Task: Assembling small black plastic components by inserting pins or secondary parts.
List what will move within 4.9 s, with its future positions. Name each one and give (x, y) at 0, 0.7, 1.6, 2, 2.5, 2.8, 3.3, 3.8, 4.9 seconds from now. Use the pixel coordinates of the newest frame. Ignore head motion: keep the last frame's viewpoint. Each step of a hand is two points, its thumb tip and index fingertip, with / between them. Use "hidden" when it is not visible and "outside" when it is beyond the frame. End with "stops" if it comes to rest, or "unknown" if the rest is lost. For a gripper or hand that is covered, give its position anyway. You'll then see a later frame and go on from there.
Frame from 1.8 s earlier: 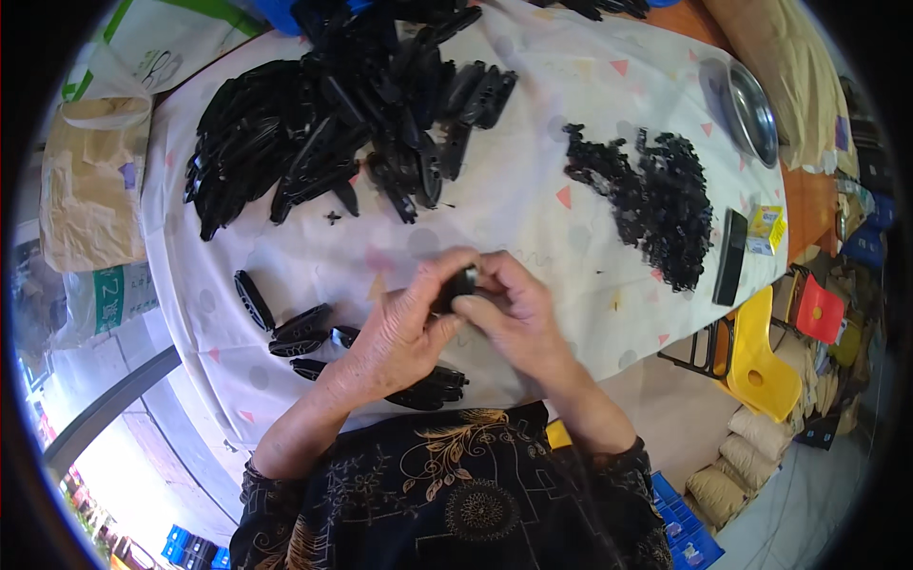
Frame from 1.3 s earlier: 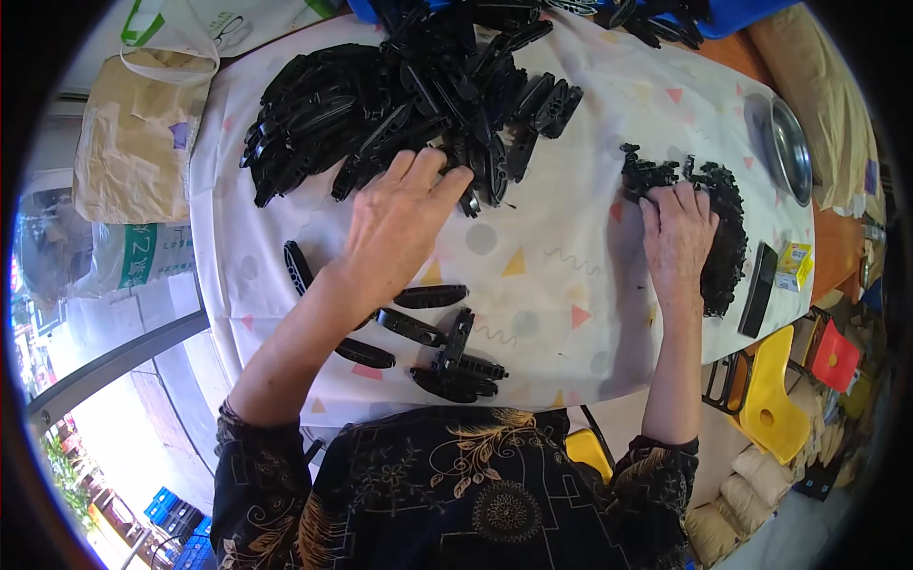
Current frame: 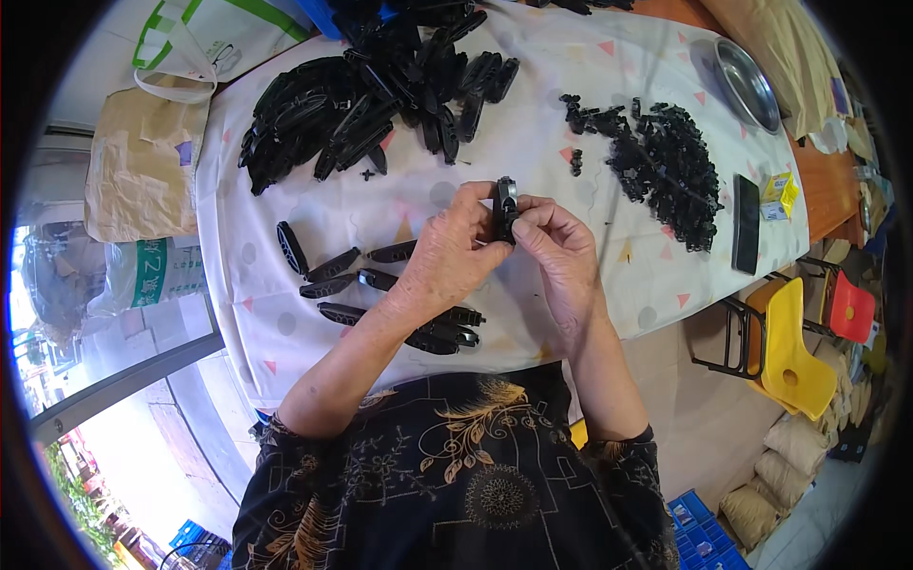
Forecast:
black oblong plastic shell: (505, 208) (496, 215) (434, 235) stops
black oblong plastic shell: (448, 133) (448, 133) (455, 140) (448, 137) (520, 214) (531, 235) (529, 254) (516, 229) (532, 279)
small black plastic insert: (576, 162) (576, 162) (576, 156) (575, 206) (552, 233) (549, 251) hidden hidden hidden
left hand: (503, 247)/(493, 194) (497, 249)/(490, 180) (460, 168)/(449, 142) (434, 168)/(445, 150) (508, 243)/(508, 202) (518, 265)/(523, 228) (512, 280)/(520, 236) (510, 258)/(507, 221) (483, 279)/(524, 260)
right hand: (518, 225)/(521, 229) (495, 231)/(494, 205) (578, 165)/(580, 156) (588, 202)/(584, 196) (560, 237)/(560, 229) (558, 254)/(559, 249) (549, 275)/(551, 267) (528, 248)/(536, 209) (591, 133)/(596, 118)

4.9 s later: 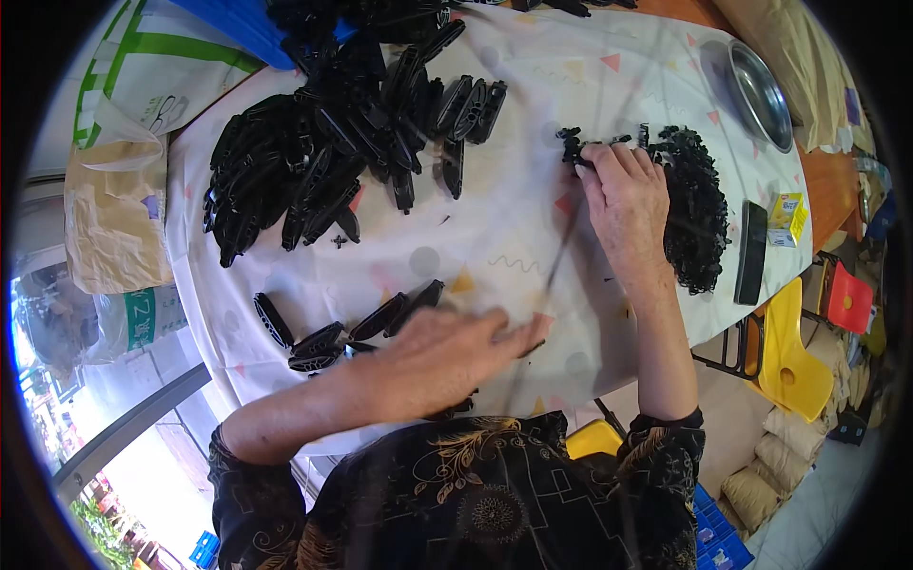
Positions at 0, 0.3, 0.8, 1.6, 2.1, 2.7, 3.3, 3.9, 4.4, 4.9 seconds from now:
black oblong plastic shell: (525, 346) (494, 373) stops
black oblong plastic shell: (452, 168) (453, 171) (541, 261) (539, 301) (523, 284) (520, 272) (519, 259) (527, 280) (520, 321) (522, 365)
small black plastic insert: (579, 157) (578, 199) (562, 264) (560, 289) (571, 282) (549, 273) (535, 275) hidden hidden hidden
left hand: (473, 351)/(516, 327) (432, 170)/(458, 156) (548, 281)/(537, 248) (545, 312)/(540, 283) (539, 303)/(539, 262) (534, 305)/(527, 241) (522, 295)/(521, 230) (522, 316)/(525, 246) (517, 346)/(519, 273) (521, 390)/(532, 332)
right hand: (592, 172)/(599, 154) (590, 217)/(596, 216) (562, 285)/(564, 275) (570, 296)/(559, 304) (574, 294)/(585, 297) (552, 291)/(557, 294) (538, 287)/(545, 292) (535, 313)/(551, 313) (531, 349)/(548, 331) (514, 386)/(517, 369)

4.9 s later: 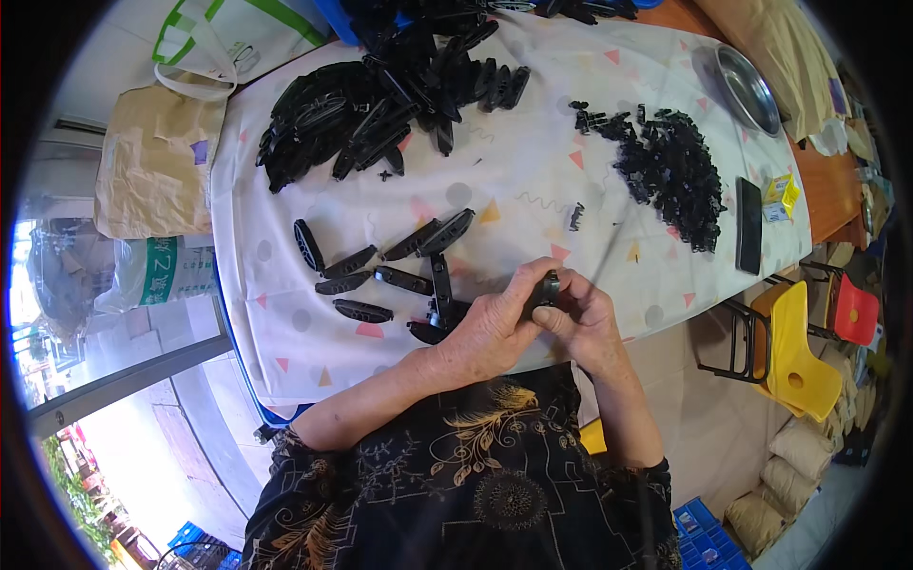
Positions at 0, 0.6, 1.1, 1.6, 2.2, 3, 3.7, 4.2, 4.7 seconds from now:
black oblong plastic shell: (544, 292) (486, 324) (431, 328) (431, 328) hidden hidden hidden hidden hidden
black oblong plastic shell: (381, 148) (381, 148) (386, 138) (452, 181) (545, 249) (533, 278) (539, 215) (506, 277) (506, 277)
small black plastic insert: (576, 217) (576, 217) (565, 209) (570, 210) (560, 260) hidden hidden hidden hidden
left hand: (541, 322)/(552, 257) (466, 350)/(497, 309) (370, 162)/(383, 145) (450, 199)/(453, 169) (533, 258)/(552, 241) (525, 282)/(538, 259) (530, 260)/(538, 193) (479, 263)/(510, 232) (393, 153)/(403, 137)
right hand: (536, 310)/(539, 295) (578, 256)/(588, 247) (566, 216)/(573, 203) (574, 217)/(579, 210) (569, 263)/(568, 260) (556, 292)/(554, 284) (530, 238)/(532, 208) (620, 147)/(620, 134) (619, 142)/(625, 132)

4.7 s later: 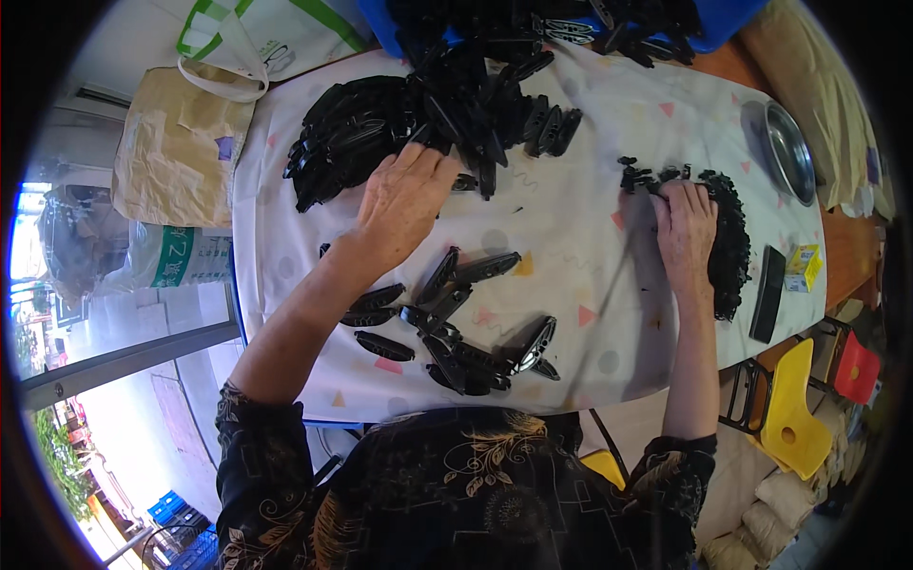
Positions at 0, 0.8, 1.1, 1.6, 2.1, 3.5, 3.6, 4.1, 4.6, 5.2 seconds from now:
black oblong plastic shell: (456, 181) (582, 293) (584, 303) (561, 312) (575, 257) (597, 310) stops
black oblong plastic shell: (486, 174) (486, 174) (486, 174) (486, 174) (486, 174) (518, 191) (551, 235) (599, 309) (588, 347) (577, 359)
small black plastic insert: (659, 188) (619, 293) (589, 322) hidden hidden hidden hidden hidden hidden hidden
small black plastic insert: hidden hidden hidden hidden hidden (626, 239) (625, 262) (621, 316) (613, 317) hidden
left hand: (430, 188)/(443, 173) (582, 322)/(575, 280) (569, 329)/(573, 272) (554, 330)/(566, 276) (557, 293)/(569, 221) (525, 219)/(515, 192) (560, 239)/(544, 221) (595, 302)/(594, 295) (589, 312)/(597, 321) (585, 347)/(594, 335)
right hand: (660, 200)/(668, 191) (626, 302)/(625, 290) (605, 329)/(608, 324) (593, 325)/(593, 322) (565, 275)/(567, 243) (627, 256)/(631, 243) (628, 274)/(639, 264) (625, 326)/(639, 332) (624, 332)/(628, 328) (600, 346)/(598, 340)

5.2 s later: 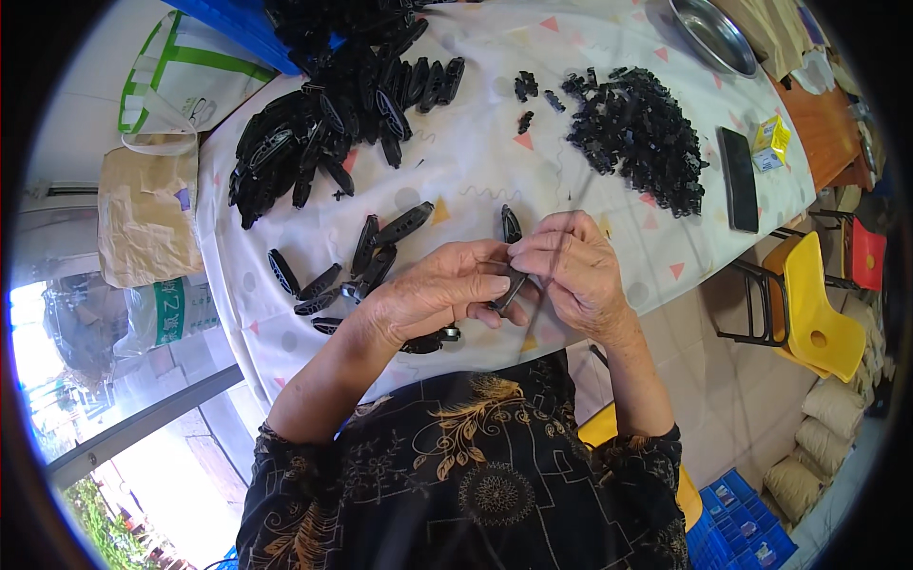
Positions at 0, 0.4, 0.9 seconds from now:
black oblong plastic shell: (509, 288) (511, 271) (510, 216)
left hand: (505, 270)/(528, 261) (513, 270)/(526, 253) (511, 254)/(503, 182)
right hand: (535, 269)/(523, 261) (540, 260)/(530, 250) (505, 236)/(505, 196)

